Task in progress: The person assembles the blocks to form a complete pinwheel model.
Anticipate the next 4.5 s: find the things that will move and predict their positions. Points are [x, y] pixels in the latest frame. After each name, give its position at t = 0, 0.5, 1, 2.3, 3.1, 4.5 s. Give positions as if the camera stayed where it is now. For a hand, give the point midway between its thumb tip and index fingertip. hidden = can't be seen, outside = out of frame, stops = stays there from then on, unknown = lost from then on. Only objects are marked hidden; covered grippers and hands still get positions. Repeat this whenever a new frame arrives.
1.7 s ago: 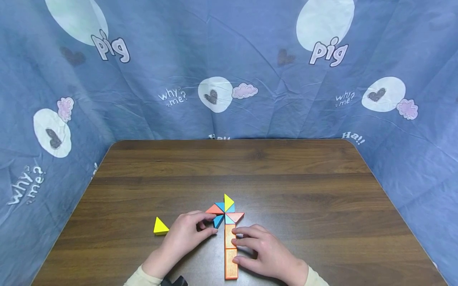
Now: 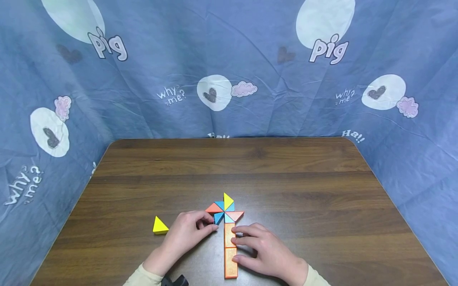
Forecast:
left hand: [210, 225] [209, 224] [208, 223] [195, 216] [152, 224] [154, 223]

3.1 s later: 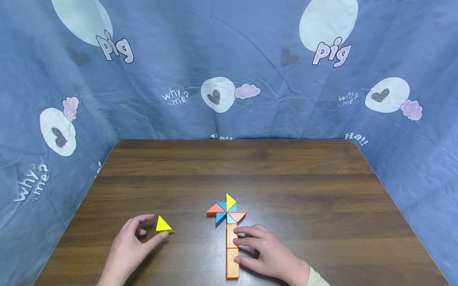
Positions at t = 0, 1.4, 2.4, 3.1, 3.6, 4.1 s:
yellow triangular block: [162, 226] [163, 222] [175, 224] [205, 231] [211, 234] [215, 236]
left hand: [156, 223] [158, 222] [169, 229] [197, 238] [204, 239] [207, 243]

